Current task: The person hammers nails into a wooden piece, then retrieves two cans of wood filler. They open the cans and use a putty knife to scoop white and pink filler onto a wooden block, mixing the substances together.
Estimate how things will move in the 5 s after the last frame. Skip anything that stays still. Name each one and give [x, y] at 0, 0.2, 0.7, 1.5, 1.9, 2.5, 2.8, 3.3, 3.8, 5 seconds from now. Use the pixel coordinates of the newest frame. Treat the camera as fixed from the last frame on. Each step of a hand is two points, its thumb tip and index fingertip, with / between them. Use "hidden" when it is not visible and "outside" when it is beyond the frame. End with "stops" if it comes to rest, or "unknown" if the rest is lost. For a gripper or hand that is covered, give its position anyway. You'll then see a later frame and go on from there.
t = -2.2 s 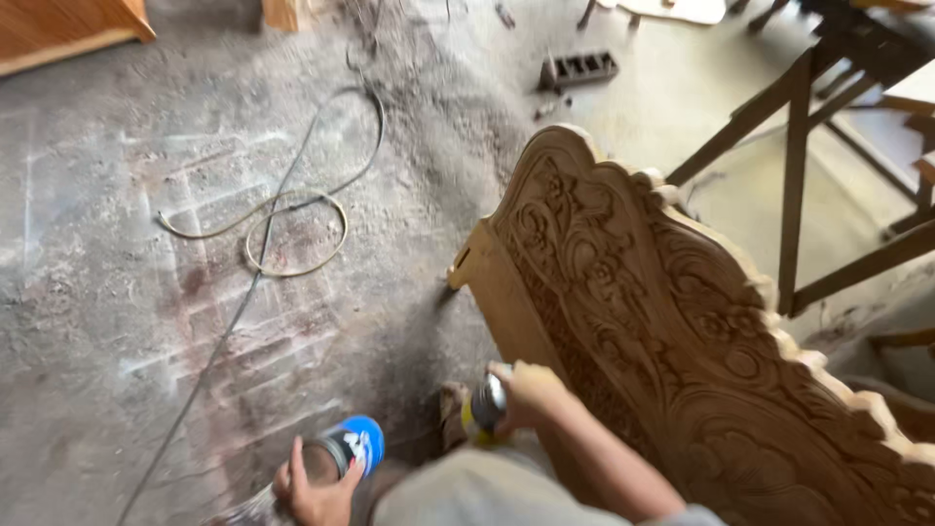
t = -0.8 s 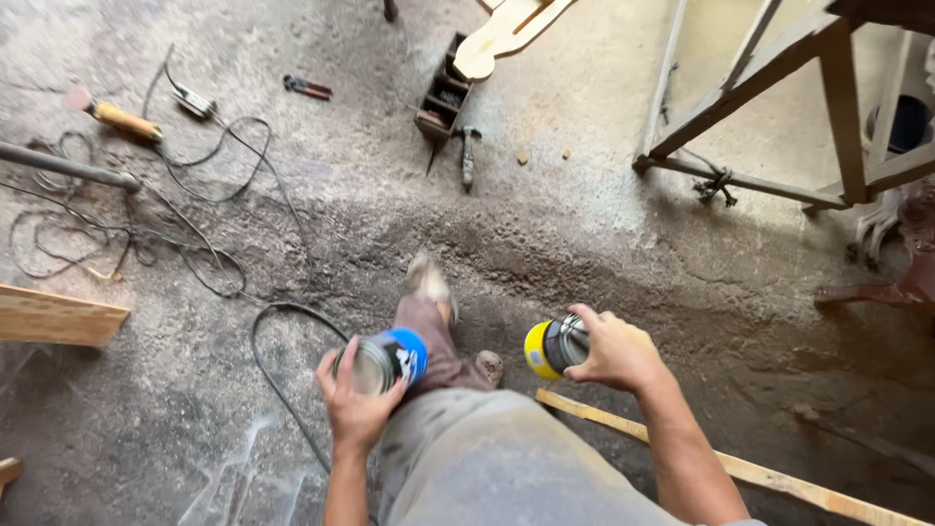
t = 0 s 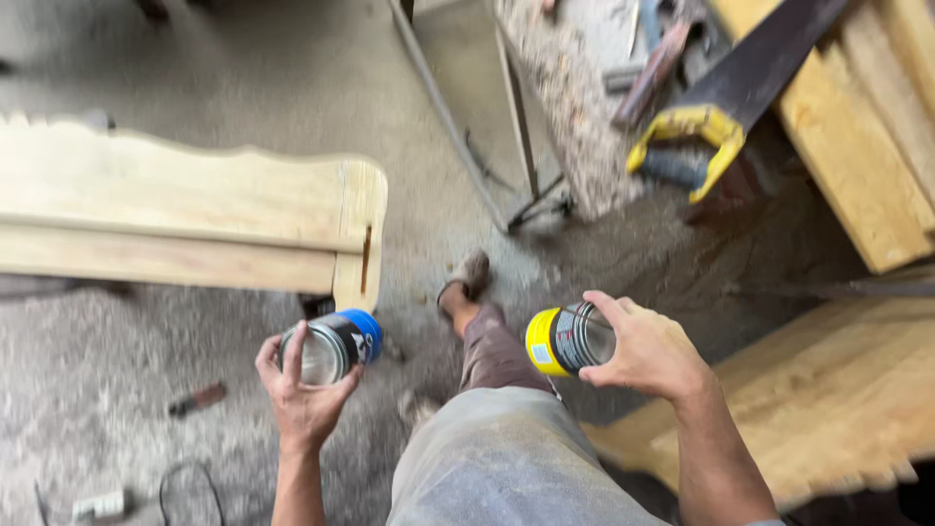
blue-labelled filler can: [335, 346] [361, 215] outside outside stops
yellow-labelled filler can: [570, 338] [561, 207] outside outside outside outside outside outside outside outside
round metal can lid: [311, 357] [337, 217] outside outside outside stops
round metal can lid: [595, 333] [586, 202] outside outside outside outside outside outside outside outside
black-handled putty knife: hidden hidden outside outside [583, 1] outside outside outside outside outside
left hand: [358, 370]/[303, 323] [385, 261]/[331, 212] [416, 1]/outside outside outside outside outside outside outside outside
right hand: [587, 377]/[587, 291] [580, 256]/[576, 174] outside outside outside/[590, 1] outside outside outside outside outside

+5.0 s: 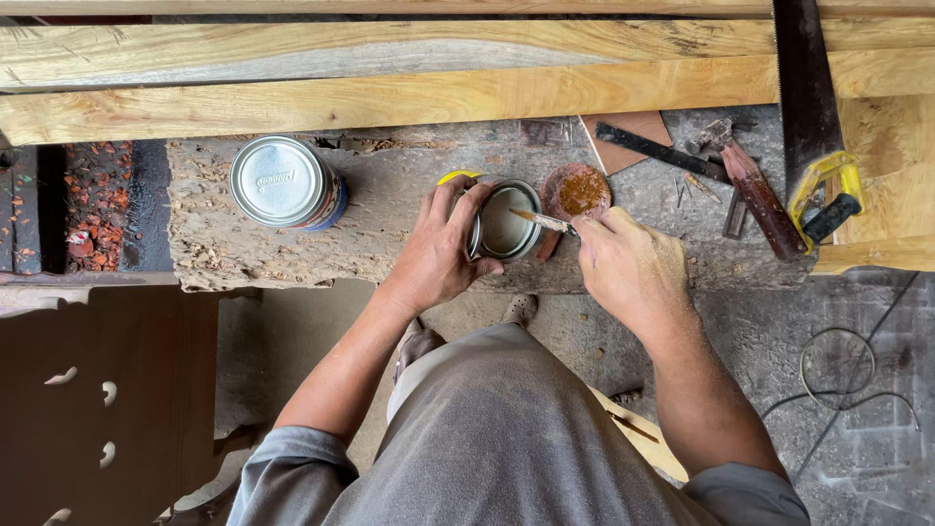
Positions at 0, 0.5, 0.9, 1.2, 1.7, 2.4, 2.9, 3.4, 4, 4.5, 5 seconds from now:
yellow-labelled filler can: [492, 213] [496, 218] [500, 218] [499, 224] [501, 219] [462, 204] stops
round metal can lid: [473, 237] [476, 241] [476, 240] [481, 248] [469, 240] [418, 214] stops
black-handled putty knife: [555, 224] [552, 240] [551, 243] [544, 247] [524, 256] [519, 204] [515, 199] [512, 194] [515, 210] [573, 202] [604, 232]
left hand: [500, 273]/[489, 182] [503, 276]/[493, 187] [501, 276]/[494, 186] [502, 285]/[505, 193] [497, 278]/[494, 188] [462, 256]/[426, 168] stops
right hand: [585, 246]/[575, 221] [582, 252]/[571, 239] [585, 253]/[572, 246] [571, 248]/[572, 247] [543, 262]/[542, 251] [531, 227]/[531, 218] [523, 233]/[520, 208] [529, 227]/[523, 207] [534, 229]/[527, 212] [585, 230]/[581, 212] [615, 258]/[617, 240]

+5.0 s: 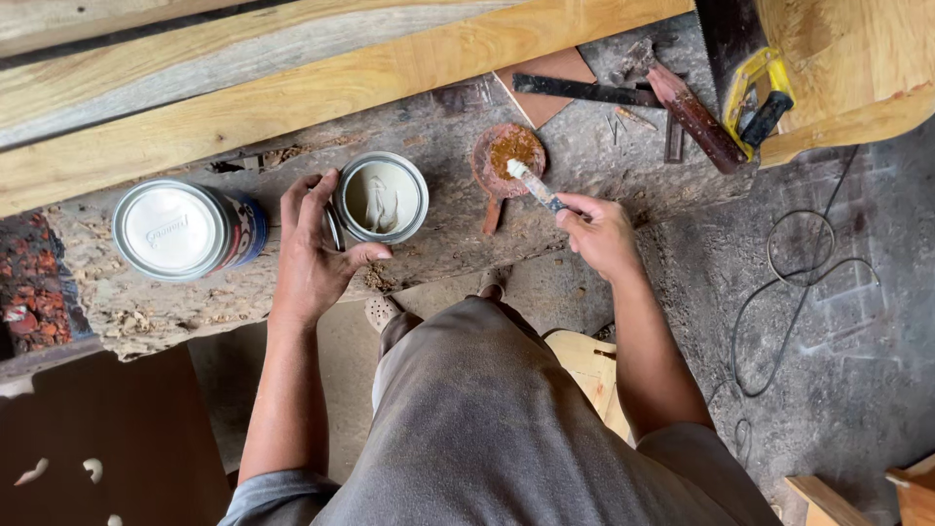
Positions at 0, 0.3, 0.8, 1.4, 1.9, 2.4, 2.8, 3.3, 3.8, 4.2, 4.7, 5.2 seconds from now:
round metal can lid: [333, 228] [333, 232] [330, 232] [356, 200] [377, 196] [363, 189] [361, 198] stops
black-handled putty knife: [542, 191] [543, 184] [554, 185] [548, 167] [573, 215] [569, 283] [598, 271] [583, 301] [533, 283] [531, 290] [539, 294] [553, 279]
round pink-crusted wooden mixing paddle: [508, 161] [508, 161] [508, 161] [508, 161] [508, 161] [508, 161] [503, 170] [523, 241] [521, 237] stops
left hand: [391, 256]/[333, 171] [390, 260]/[332, 174] [389, 260]/[329, 173] [424, 265]/[379, 175] [414, 216]/[423, 164] [431, 247]/[427, 189] [503, 224]/[476, 198] [478, 216]/[481, 218] [475, 219]/[481, 208] [467, 219]/[464, 220] [473, 218]/[485, 202] [476, 221]/[492, 205]
right hand: [558, 217]/[557, 197] [559, 201]/[554, 181] [577, 210]/[564, 182] [587, 218]/[567, 189] [586, 239]/[584, 220] [572, 303]/[579, 286] [602, 291]/[609, 275] [582, 323]/[588, 309] [534, 305]/[541, 288] [534, 312]/[539, 295] [533, 315]/[548, 292] [551, 294]/[561, 271]

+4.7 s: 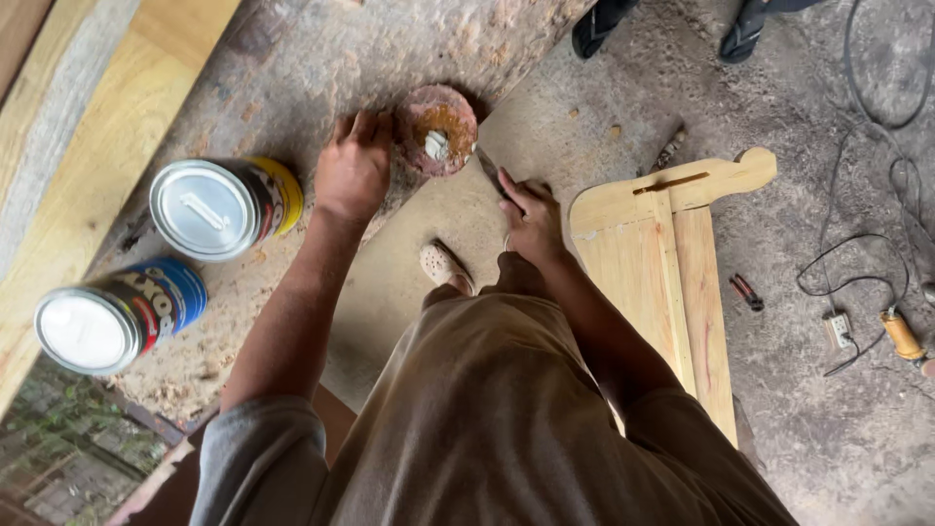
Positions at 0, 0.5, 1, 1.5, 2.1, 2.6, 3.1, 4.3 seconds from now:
blue-labelled filler can: [123, 316] [123, 316] [123, 316] [121, 306] [142, 312] [162, 308] [164, 307] [177, 331]
round metal can lid: [86, 330] [86, 330] [86, 330] [78, 321] [93, 333] [113, 358] [121, 361] [150, 392]
black-handled putty knife: [495, 177] [503, 151] [522, 199] [431, 214] [347, 266] [344, 294] [344, 295] [194, 335]
round pink-crusted wooden mixing paddle: [434, 130] [434, 122] [410, 114] [405, 120] stops
left hand: [374, 140]/[380, 113] [379, 142]/[386, 112] [366, 136]/[357, 101] [182, 312]/[86, 267] [191, 323]/[74, 294] [171, 357]/[100, 303] [182, 364]/[102, 302] [246, 366]/[131, 333]
right hand: [502, 202]/[501, 170] [510, 169]/[507, 136] [534, 220]/[532, 197] [451, 241]/[444, 221] [372, 294]/[371, 280] [364, 310]/[362, 294] [370, 312]/[369, 294] [239, 333]/[214, 321]

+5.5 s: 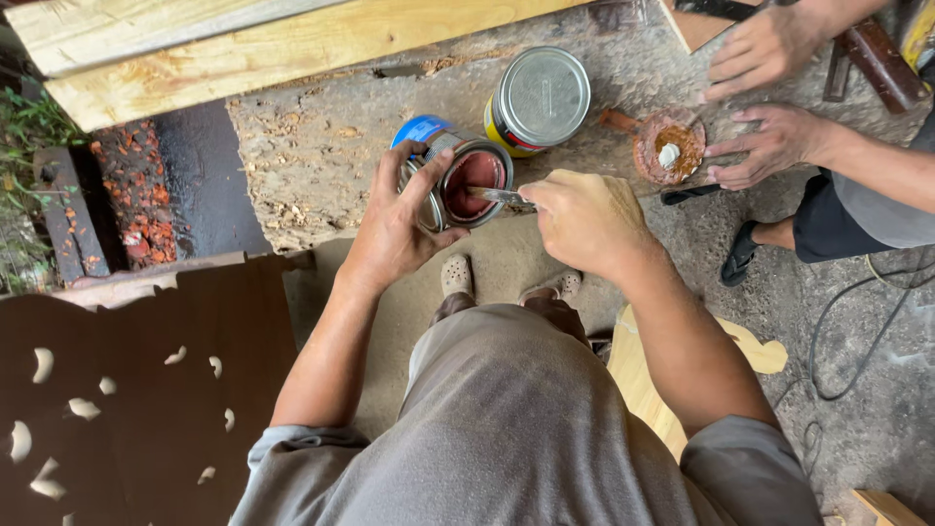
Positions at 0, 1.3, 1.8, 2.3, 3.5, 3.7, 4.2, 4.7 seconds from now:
blue-labelled filler can: [456, 172] [439, 159] [440, 159] [442, 156] [444, 154] [436, 148] [410, 139] [428, 139]
round metal can lid: [425, 200] [402, 195] [407, 197] [408, 194] [408, 192] [393, 179] [377, 152] [422, 134]
black-handled putty knife: [505, 196] [501, 185] [488, 194] [481, 188] [474, 201] [498, 188] [560, 157] [695, 187]
left hand: [462, 242]/[447, 151] [449, 219]/[395, 129] [454, 219]/[393, 132] [455, 218]/[395, 131] [455, 218]/[398, 129] [447, 210]/[395, 111] [429, 200]/[387, 79] [449, 191]/[444, 101]
right hand: [540, 205]/[522, 192] [515, 210]/[526, 186] [496, 226]/[502, 209] [502, 223]/[498, 203] [504, 227]/[474, 215] [522, 211]/[486, 200] [581, 204]/[573, 170] [695, 213]/[697, 199]

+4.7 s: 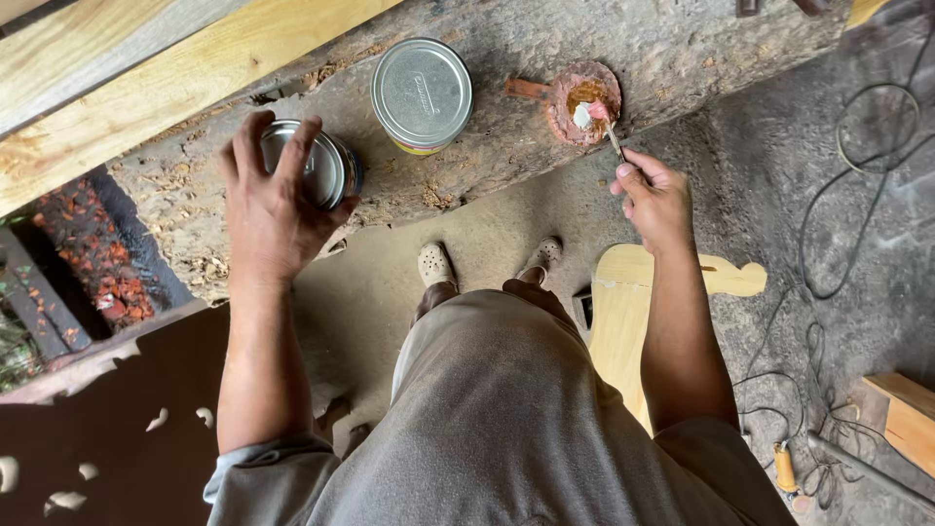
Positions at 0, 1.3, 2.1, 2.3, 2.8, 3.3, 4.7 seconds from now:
blue-labelled filler can: [314, 167] [272, 142] stops
round metal can lid: [301, 165] [251, 135] stops
black-handled putty knife: [615, 143] [607, 164] [629, 136] [614, 151] [622, 154] [608, 157] hidden
left hand: [355, 212]/[317, 125] [548, 137]/[548, 112] stops
right hand: [620, 171]/[621, 155] [617, 187]/[616, 171] [636, 167]/[628, 154] [625, 173]/[615, 161] [632, 175]/[625, 161] [630, 182]/[619, 168] [620, 183]/[607, 169]

